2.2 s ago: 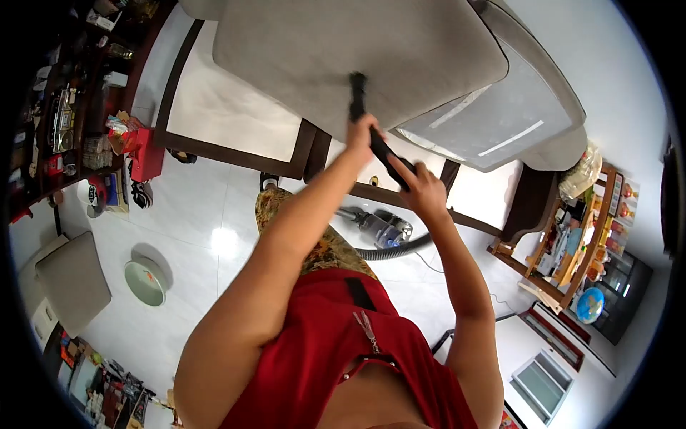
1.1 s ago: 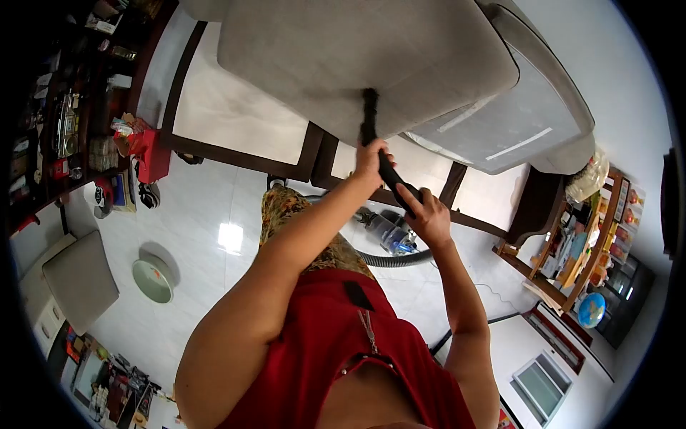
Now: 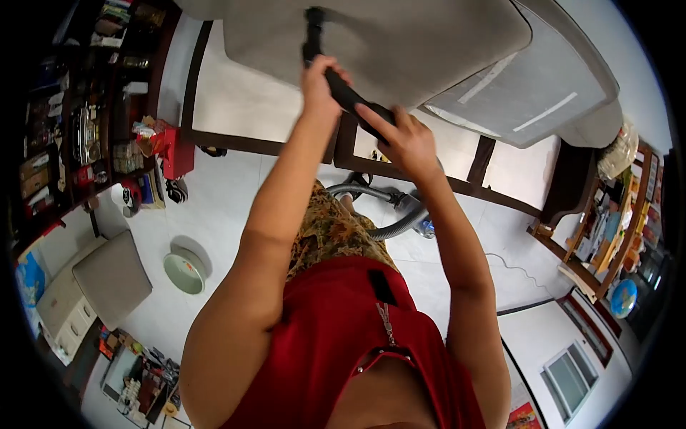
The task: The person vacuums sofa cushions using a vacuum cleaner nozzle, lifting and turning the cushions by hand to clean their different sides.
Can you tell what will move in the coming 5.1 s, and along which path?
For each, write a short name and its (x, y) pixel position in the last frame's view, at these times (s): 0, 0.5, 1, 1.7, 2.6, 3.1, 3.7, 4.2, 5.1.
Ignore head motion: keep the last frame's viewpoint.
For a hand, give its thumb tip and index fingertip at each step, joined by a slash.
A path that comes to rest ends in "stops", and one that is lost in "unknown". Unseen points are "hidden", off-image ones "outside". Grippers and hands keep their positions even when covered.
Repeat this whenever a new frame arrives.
grey sofa seat cushion: (373, 41) (373, 41) (373, 41) (373, 41) (373, 41) (373, 41) (428, 46) (432, 57) (406, 65)
black vacuum nozzle with grey hose: (341, 90) (429, 145) (456, 101) (503, 139) (477, 174) (565, 155) (535, 174) (514, 186) (556, 229)
left hand: (332, 58)/(329, 65) (432, 120)/(424, 117) (457, 66)/(449, 68) (518, 116)/(508, 86) (486, 152)/(478, 132) (517, 25)/outside (513, 30)/(514, 6) (519, 36)/(513, 12) (489, 63)/(488, 39)
right hand: (388, 138)/(362, 107) (452, 198)/(446, 168) (467, 161)/(477, 129) (486, 189)/(511, 170) (473, 221)/(489, 201) (531, 190)/(556, 180) (503, 211)/(519, 200) (484, 224)/(497, 212) (521, 276)/(541, 252)

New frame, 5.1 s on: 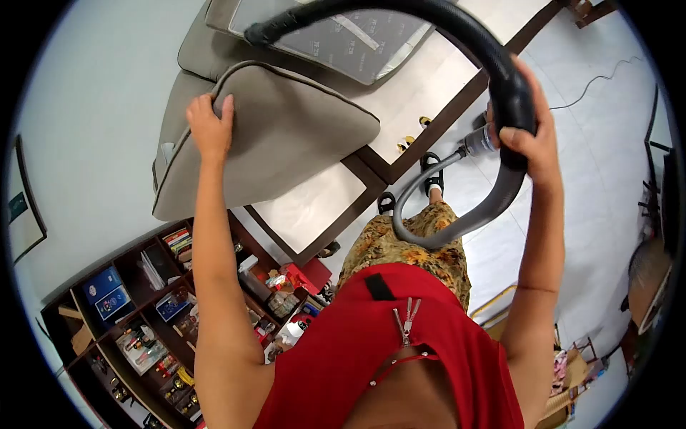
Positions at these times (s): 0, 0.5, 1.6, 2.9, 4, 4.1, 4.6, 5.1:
grey sofa seat cushion: (263, 134) (279, 197) (347, 221) (346, 198) (348, 161) (350, 161) (335, 209) (299, 254)
black vacuum nozzle with grey hose: (450, 19) (571, 146) (462, 164) (460, 165) (435, 153) (431, 164) (470, 170) (392, 240)
left hand: (231, 98)/(213, 97) (277, 151)/(260, 148) (330, 239)/(306, 223) (325, 227)/(296, 208) (266, 131)/(245, 115) (268, 132)/(247, 116) (323, 229)/(307, 213) (319, 307)/(315, 308)
right hand: (507, 136)/(506, 59) (570, 203)/(572, 92) (490, 214)/(489, 183) (486, 218)/(487, 187) (439, 185)/(447, 164) (436, 192)/(441, 171) (490, 230)/(498, 200) (453, 324)/(457, 260)

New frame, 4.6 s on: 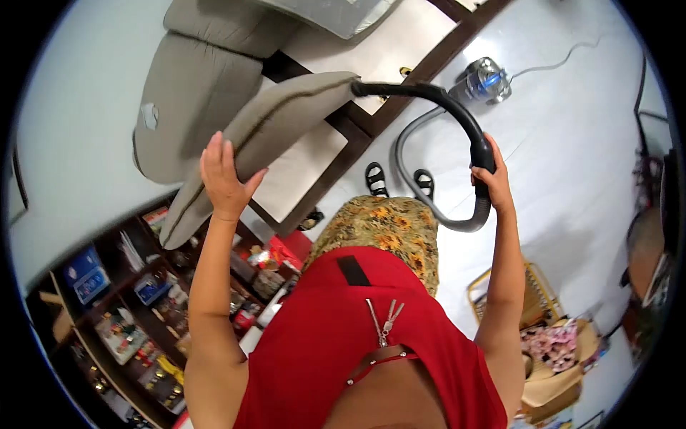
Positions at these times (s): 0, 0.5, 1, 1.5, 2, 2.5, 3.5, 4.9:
grey sofa seat cushion: (263, 134) (239, 221) (251, 240) (256, 243) (257, 240) (262, 235) (259, 243) (243, 265)
black vacuum nozzle with grey hose: (442, 98) (311, 149) (217, 184) (248, 166) (259, 130) (260, 116) (189, 270) (197, 368)
left hand: (261, 167)/(228, 139) (275, 274)/(263, 270) (292, 288)/(286, 282) (291, 291)/(292, 281) (295, 291)/(293, 281) (301, 299)/(282, 285) (240, 293)/(242, 289) (216, 304)/(229, 283)
right hand: (475, 171)/(483, 134) (399, 273)/(394, 153) (240, 232)/(229, 163) (286, 203)/(273, 148) (287, 157)/(283, 113) (284, 136)/(287, 100) (209, 306)/(192, 263) (246, 422)/(205, 404)

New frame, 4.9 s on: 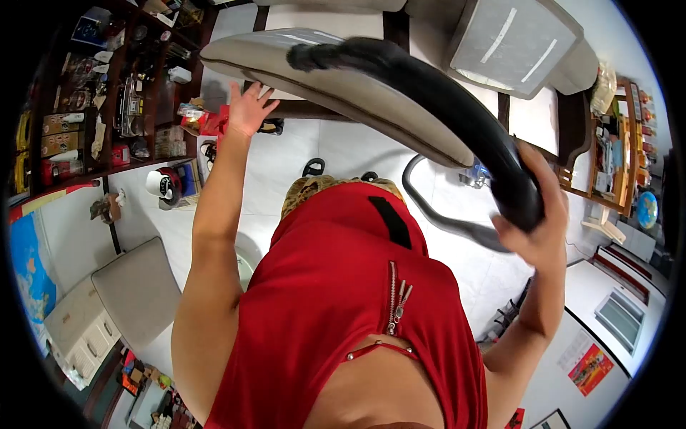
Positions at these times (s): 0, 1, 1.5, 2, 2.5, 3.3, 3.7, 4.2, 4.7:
grey sofa seat cushion: (343, 86) (319, 73) (303, 74) (285, 74) (286, 73) (285, 98) (297, 117) (312, 106) (340, 82)
black vacuum nozzle with grey hose: (434, 91) (407, 84) (276, 47) (206, 67) (210, 94) (209, 72) (260, 85) (342, 116) (398, 137)
left hand: (232, 80)/(262, 81) (228, 74)/(265, 76) (226, 82)/(265, 82) (227, 87)/(266, 86) (227, 96)/(265, 93) (224, 118)/(260, 121) (227, 134)/(256, 145) (230, 129)/(253, 141) (252, 77)/(261, 84)
right hand: (500, 220)/(514, 149) (470, 268)/(500, 194) (348, 127)/(323, 51) (269, 140)/(228, 71) (270, 140)/(221, 87) (251, 120)/(232, 65) (316, 148)/(299, 88) (389, 173)/(379, 124) (441, 243)/(451, 178)

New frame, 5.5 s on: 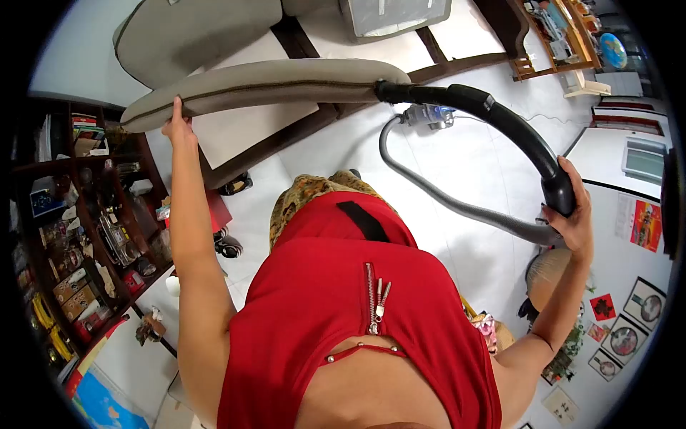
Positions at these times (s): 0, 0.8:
grey sofa seat cushion: (266, 84) (275, 43)
black vacuum nozzle with grey hose: (493, 110) (491, 61)
left hand: (178, 97)/(175, 107) (231, 33)/(202, 29)
right hand: (548, 214)/(557, 158) (532, 149)/(541, 108)

